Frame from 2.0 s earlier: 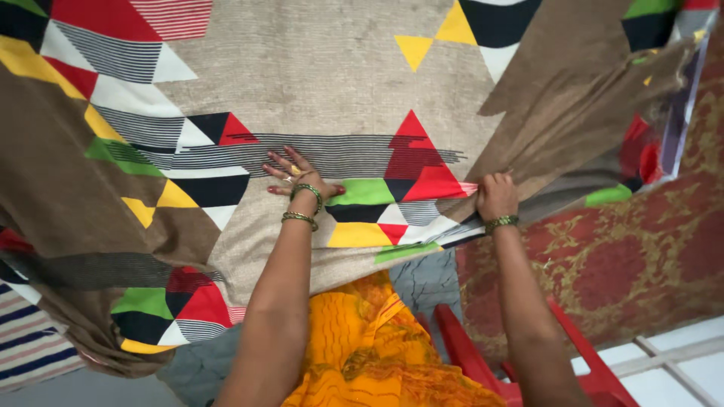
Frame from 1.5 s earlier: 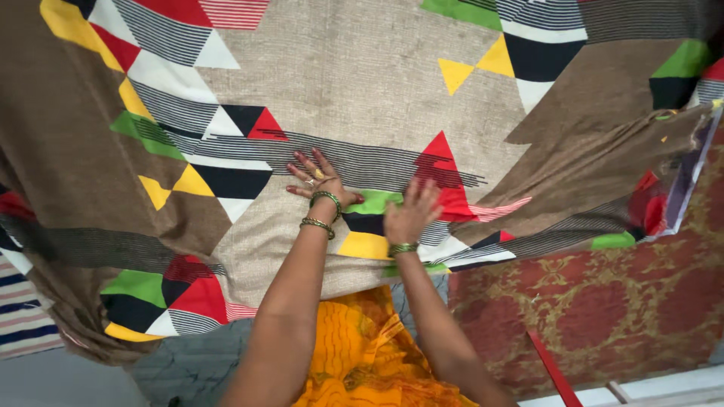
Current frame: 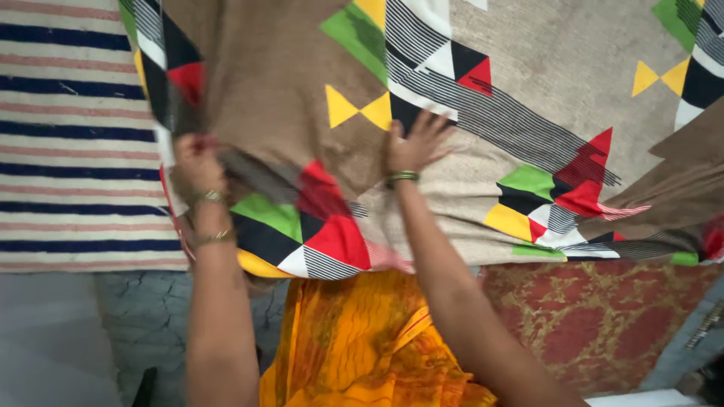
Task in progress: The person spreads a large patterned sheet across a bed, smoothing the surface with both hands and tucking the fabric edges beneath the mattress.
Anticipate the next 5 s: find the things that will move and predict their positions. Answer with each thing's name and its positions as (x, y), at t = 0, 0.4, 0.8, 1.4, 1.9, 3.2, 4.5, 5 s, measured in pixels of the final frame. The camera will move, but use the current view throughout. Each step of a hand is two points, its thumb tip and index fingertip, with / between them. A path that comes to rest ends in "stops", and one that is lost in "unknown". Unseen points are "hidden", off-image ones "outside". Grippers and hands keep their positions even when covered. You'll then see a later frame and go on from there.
brown geometric patterned bedsheet: (419, 124) (404, 110) (417, 104) (372, 98) (363, 98) (374, 127) (383, 181) (312, 201)
left hand: (210, 142)/(202, 148) (198, 131)/(190, 134) (180, 72)/(180, 67) (45, 98)/(42, 96) (50, 118)/(1, 118) (158, 192)/(148, 189) (177, 287)/(176, 292) outside
right hand: (394, 125)/(431, 109) (382, 118)/(415, 102) (382, 117)/(415, 100) (383, 117)/(416, 100) (382, 117)/(415, 102) (382, 120)/(416, 103) (345, 221)/(376, 168) (346, 221)/(378, 164)

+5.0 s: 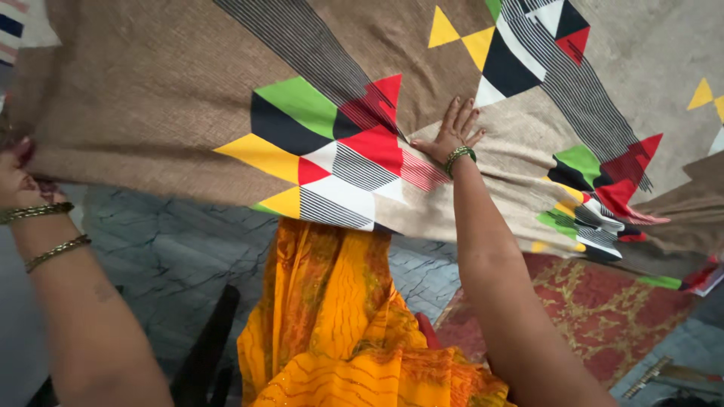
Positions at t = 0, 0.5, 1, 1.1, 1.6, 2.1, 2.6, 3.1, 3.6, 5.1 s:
brown geometric patterned bedsheet: (396, 107) (402, 87) (400, 54) (396, 42) outside outside outside outside outside outside
left hand: (2, 145)/outside (40, 132)/(56, 131) (81, 128)/(66, 116) (69, 71)/(52, 70) (176, 46)/outside (156, 20)/outside outside outside outside outside
right hand: (410, 147)/(459, 98) (411, 148)/(460, 99) (412, 145)/(461, 97) (412, 145)/(463, 98) outside outside outside outside outside outside

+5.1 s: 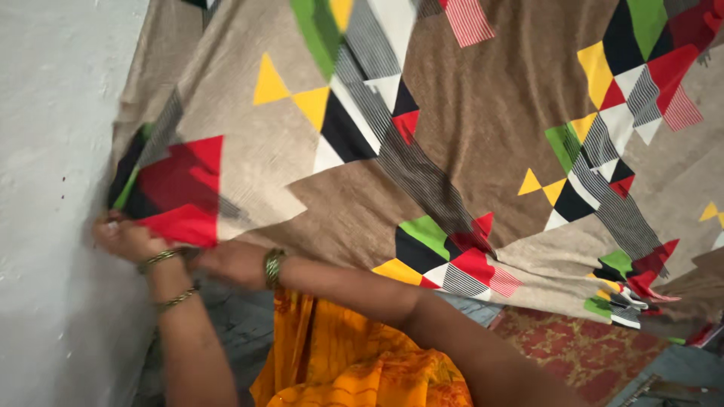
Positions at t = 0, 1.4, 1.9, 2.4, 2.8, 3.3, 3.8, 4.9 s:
brown geometric patterned bedsheet: (452, 141) (485, 122) (472, 135) (477, 126) (480, 132) (497, 166) (495, 176) (530, 158)
left hand: (121, 219)/(116, 212) (281, 185)/(229, 149) (377, 241)/(362, 186) (376, 241)/(361, 183) (375, 238)/(360, 181) (405, 233)/(392, 187) (443, 250)/(437, 203) (414, 205)/(410, 202)
right hand: (212, 266)/(202, 261) (404, 249)/(426, 208) (401, 252)/(424, 212) (400, 251)/(424, 212) (401, 252)/(424, 211) (492, 242)/(524, 234) (519, 255)/(522, 258) (515, 273)/(524, 258)

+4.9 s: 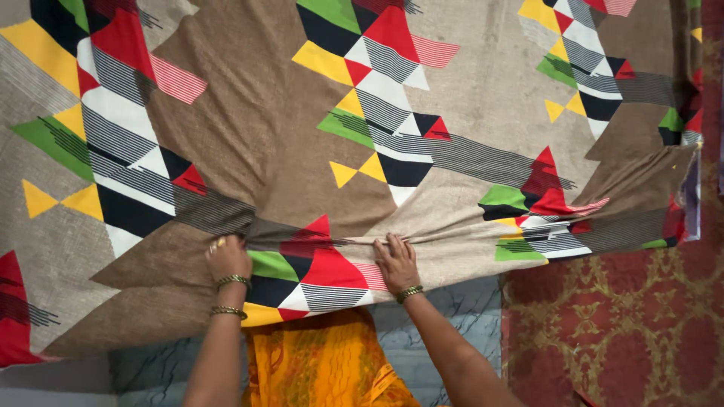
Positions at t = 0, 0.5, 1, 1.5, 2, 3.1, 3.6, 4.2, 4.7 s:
brown geometric patterned bedsheet: (317, 153) (320, 155) (306, 154) (279, 164) (267, 164) (212, 120) (206, 81) (171, 41) (187, 46)
left hand: (242, 245)/(237, 245) (230, 260)/(177, 249) (226, 274)/(167, 251) (228, 274)/(164, 250) (226, 274)/(168, 250) (172, 268)/(153, 255) outside outside outside
right hand: (378, 260)/(377, 241) (380, 259)/(381, 240) (382, 257)/(385, 238) (260, 296)/(254, 268) (236, 291)/(236, 290) (148, 112)/(175, 85) (152, 114)/(181, 90) (157, 116)/(185, 93) (159, 117)/(186, 94)

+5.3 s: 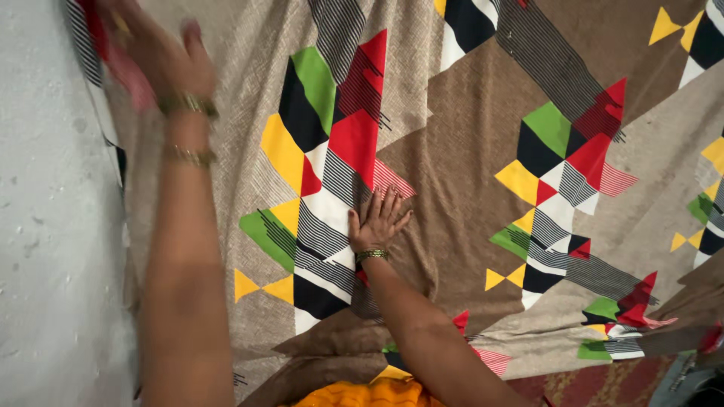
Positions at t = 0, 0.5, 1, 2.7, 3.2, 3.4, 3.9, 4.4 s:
brown geometric patterned bedsheet: (424, 187) (423, 190) (429, 180) hidden (391, 313) (394, 316) (398, 321) (410, 313)
left hand: (186, 32)/(123, 5) (113, 102)/(107, 99) (184, 165)/(178, 164) unknown

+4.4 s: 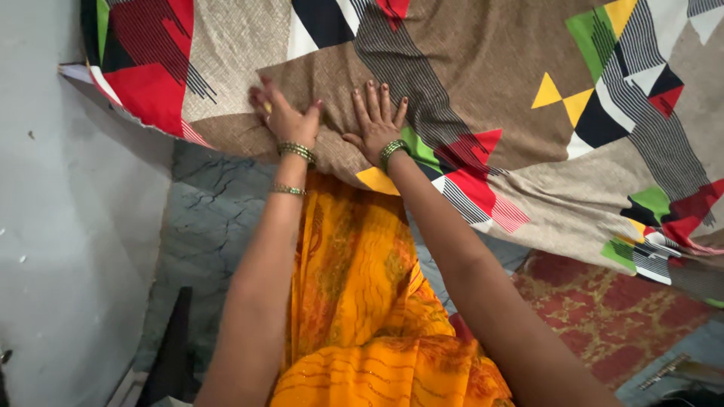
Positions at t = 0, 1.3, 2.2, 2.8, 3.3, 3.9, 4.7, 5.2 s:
brown geometric patterned bedsheet: (430, 96) (442, 82) (417, 42) (424, 39) (419, 53) (432, 47) (427, 42) (421, 49)
left hand: (321, 103)/(258, 74) (133, 112)/(126, 114) (91, 118)/(83, 94) (104, 117)/(73, 85) (208, 134)/(206, 99) (274, 122)/(271, 110) (304, 129)/(311, 64) (303, 130)/(308, 73)
right hand: (343, 137)/(357, 90) (334, 184)/(338, 138) (274, 181)/(287, 129) (295, 171)/(288, 129) (285, 182)/(293, 137) (346, 147)/(351, 138) (344, 150)/(351, 151) (343, 117)/(364, 85)

